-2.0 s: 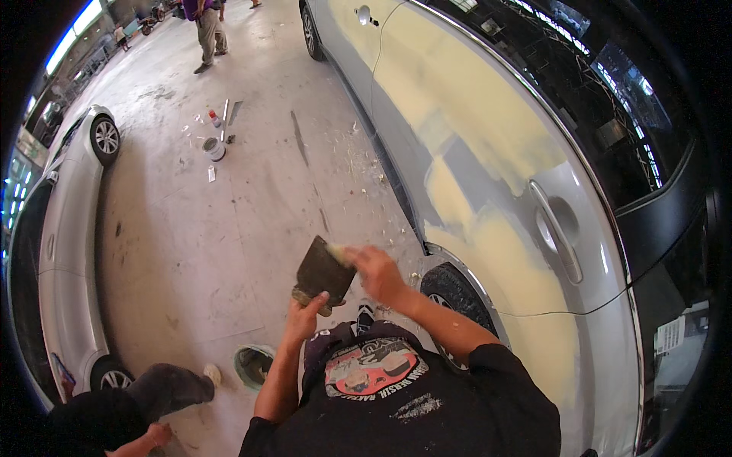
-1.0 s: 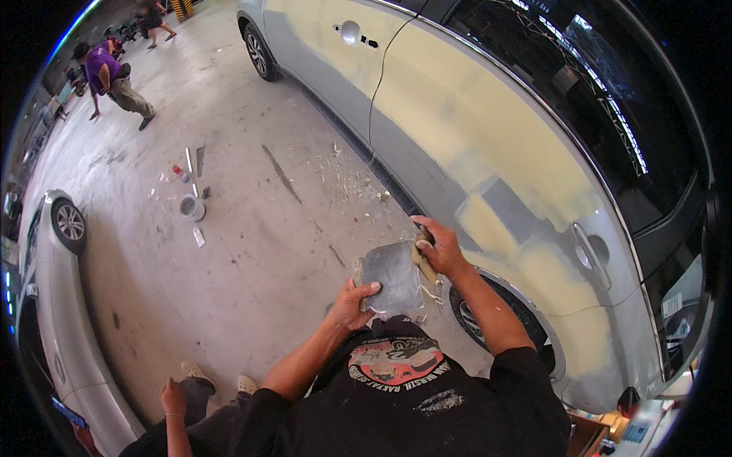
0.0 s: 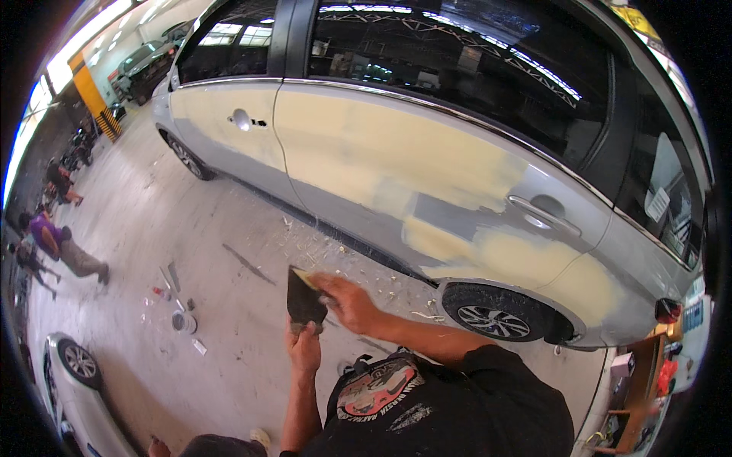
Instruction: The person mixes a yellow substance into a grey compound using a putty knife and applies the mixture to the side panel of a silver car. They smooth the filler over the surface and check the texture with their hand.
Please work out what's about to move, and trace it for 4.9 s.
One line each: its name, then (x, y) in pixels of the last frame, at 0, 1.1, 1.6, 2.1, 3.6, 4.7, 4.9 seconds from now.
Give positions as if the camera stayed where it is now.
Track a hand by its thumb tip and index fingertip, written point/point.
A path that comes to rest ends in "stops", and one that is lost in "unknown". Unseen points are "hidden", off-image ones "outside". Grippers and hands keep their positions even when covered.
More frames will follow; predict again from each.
wide dark metal putty scraper: (303, 300) (360, 300) (387, 295) (412, 284) (394, 275) (328, 308) (329, 307)
small yellowish putty spreader: (309, 281) (376, 277) (425, 281) (436, 274) (416, 273) (352, 297) (353, 296)
left hand: (309, 323)/(301, 302) (370, 326)/(350, 289) (374, 307)/(379, 291) (399, 284)/(406, 272) (389, 275)/(386, 264) (318, 311)/(320, 301) (319, 311)/(319, 301)
right hand: (327, 302)/(314, 278) (375, 293)/(374, 271) (423, 292)/(422, 270) (470, 276)/(467, 262) (582, 286)/(595, 297) (496, 272)/(518, 261) (517, 264)/(540, 254)

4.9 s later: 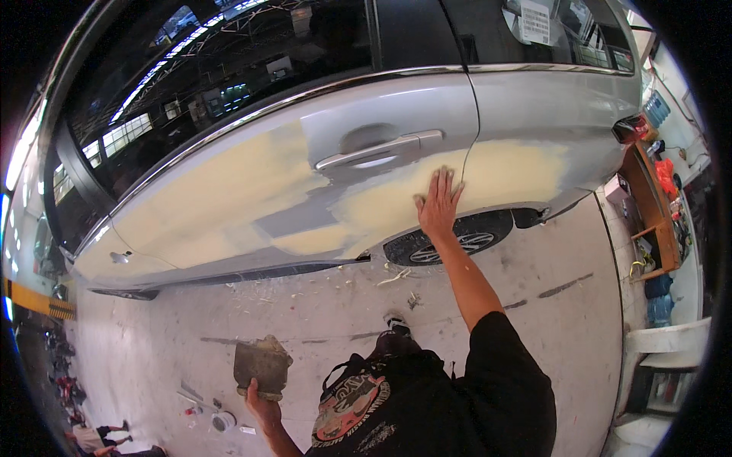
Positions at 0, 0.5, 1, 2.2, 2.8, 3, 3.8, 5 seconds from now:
wide dark metal putty scraper: (261, 370) (262, 359) (272, 331) (281, 322) (270, 334) (275, 333) (278, 369) (190, 421)
small yellowish putty spreader: (273, 347) (277, 337) (292, 312) (302, 304) (288, 314) (289, 316) (286, 353) (195, 419)
left hand: (252, 381)/(252, 369) (251, 368)/(253, 356) (261, 339)/(262, 329) (268, 329)/(269, 320) (265, 333)/(266, 324) (274, 333)/(278, 327) (278, 374)/(281, 366) (193, 426)/(185, 418)
right hand: (413, 202)/(431, 176) (458, 179)/(485, 162) (507, 166)/(530, 160) (548, 184)/(556, 191) (543, 187)/(550, 191) (529, 191)/(543, 188) (350, 262)/(343, 241) (199, 422)/(189, 422)

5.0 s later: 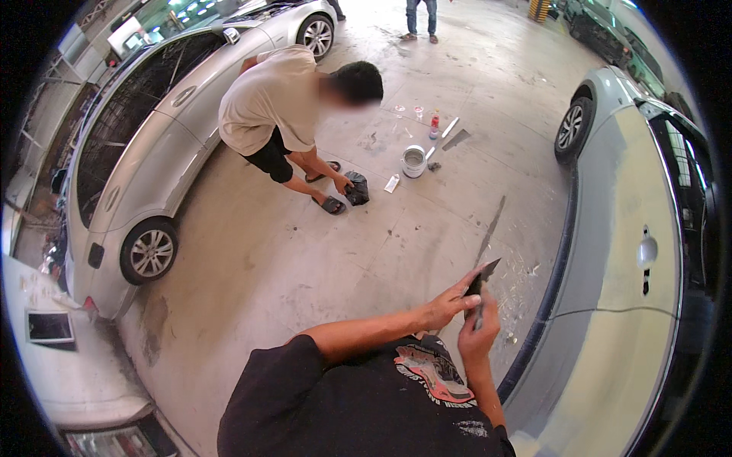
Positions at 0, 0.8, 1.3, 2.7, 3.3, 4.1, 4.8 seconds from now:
wide dark metal putty scraper: (480, 283) (510, 200) (506, 141) (492, 90) (478, 89) (448, 60) (440, 57)
small yellowish putty spreader: (482, 308) (523, 207) (519, 147) (510, 106) (484, 75) (448, 56) (444, 54)
left hand: (476, 297)/(485, 265) (512, 201)/(510, 189) (506, 143)/(508, 134) (488, 85)/(490, 94) (471, 111)/(467, 117) (455, 58)/(436, 59) (448, 54)/(431, 59)
right hand: (474, 307)/(482, 286) (518, 212)/(519, 193) (516, 152)/(516, 139) (511, 105)/(507, 104) (487, 83)/(486, 81) (459, 63)/(449, 59) (451, 59)/(437, 51)

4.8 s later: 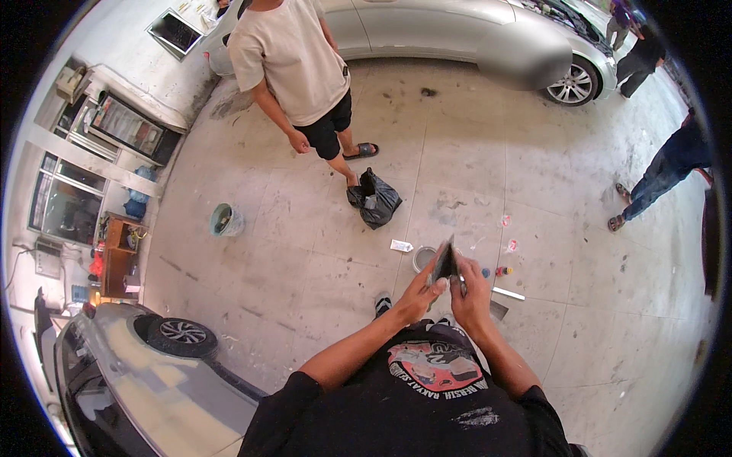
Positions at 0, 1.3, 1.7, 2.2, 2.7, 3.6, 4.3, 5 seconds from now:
wide dark metal putty scraper: (443, 263) (417, 278) (424, 282) (425, 270) (441, 265) (450, 243) (428, 245) (395, 276)
small yellowish putty spreader: (456, 268) (430, 279) (443, 283) (454, 263) (468, 270) (425, 295) (433, 259) (430, 262)
left hand: (443, 277)/(444, 248) (409, 282)/(420, 272) (417, 279)/(429, 279) (417, 268)/(433, 257) (424, 261)/(447, 250) (420, 239)/(445, 238) (408, 249)/(425, 237) (386, 267)/(405, 249)
right hand: (452, 283)/(455, 254) (420, 302)/(421, 277) (433, 297)/(436, 274) (437, 286)/(446, 261) (456, 278)/(470, 257) (431, 310)/(435, 284) (432, 289)/(437, 258) (445, 284)/(436, 259)

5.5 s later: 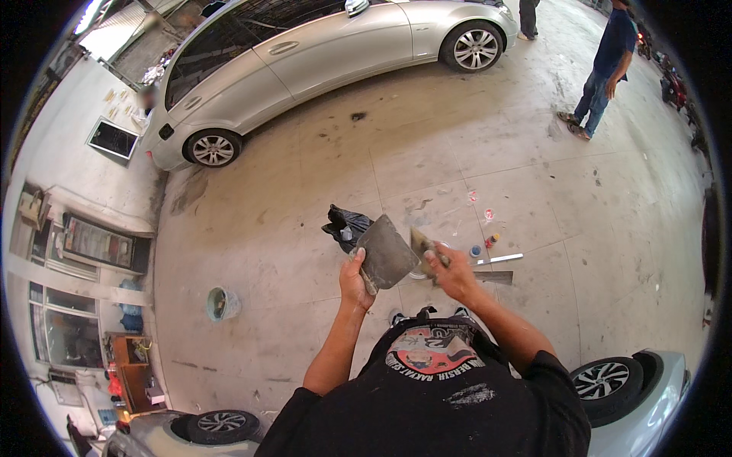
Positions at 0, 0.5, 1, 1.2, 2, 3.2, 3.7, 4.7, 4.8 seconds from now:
wide dark metal putty scraper: (385, 254) (355, 309) (323, 305) (302, 303) (412, 273) (388, 336) (337, 379) (330, 365) (330, 365)
small yellowish putty spreader: (426, 247) (368, 288) (321, 305) (315, 286) (377, 230) (361, 376) (298, 422) (279, 385) (284, 385)
left hand: (363, 252)/(373, 244) (349, 326)/(345, 315) (330, 322)/(328, 308) (309, 316)/(306, 299) (402, 272)/(411, 257) (377, 327)/(390, 330) (330, 368)/(340, 372) (329, 349)/(341, 359) (330, 348)/(342, 358)
right hand: (426, 255)/(426, 246) (368, 300)/(368, 286) (342, 313)/(322, 296) (339, 294)/(314, 280) (378, 249)/(372, 230) (347, 371)/(372, 376) (288, 414)/(310, 430) (284, 378)/(284, 394) (287, 379)/(291, 395)

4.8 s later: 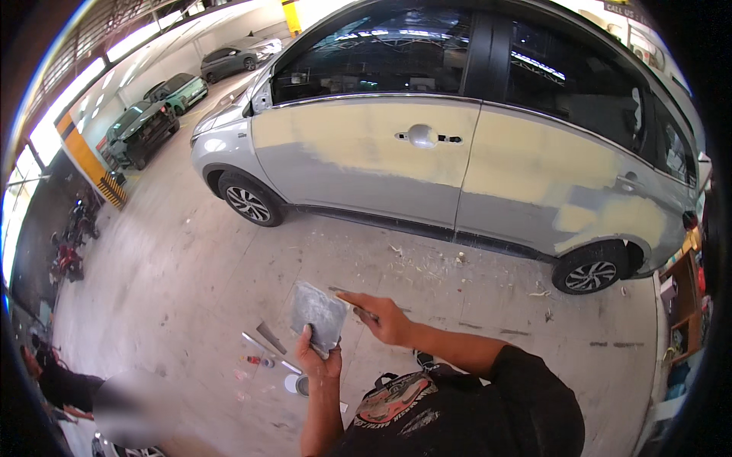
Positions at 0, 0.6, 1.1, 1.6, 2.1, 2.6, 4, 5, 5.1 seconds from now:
wide dark metal putty scraper: (318, 316) (316, 294) (331, 285) (396, 283) (389, 283) (370, 262) (382, 278) (397, 293) (398, 295)
small yellowish putty spreader: (358, 308) (363, 290) (389, 272) (418, 251) (421, 263) (421, 260) (409, 268) (409, 263) (403, 267)
left hand: (303, 328)/(306, 317) (314, 309)/(305, 299) (315, 291)/(324, 284) (394, 311)/(380, 277) (385, 296)/(379, 286) (358, 269)/(362, 263) (376, 288)/(372, 277) (405, 314)/(390, 281) (403, 310)/(393, 280)
right hand: (359, 315)/(344, 294) (379, 306)/(361, 290) (385, 282)/(382, 257) (414, 266)/(414, 245) (413, 281)/(409, 253) (419, 270)/(419, 248) (409, 285)/(405, 262) (411, 273)/(407, 263) (406, 277)/(400, 271)

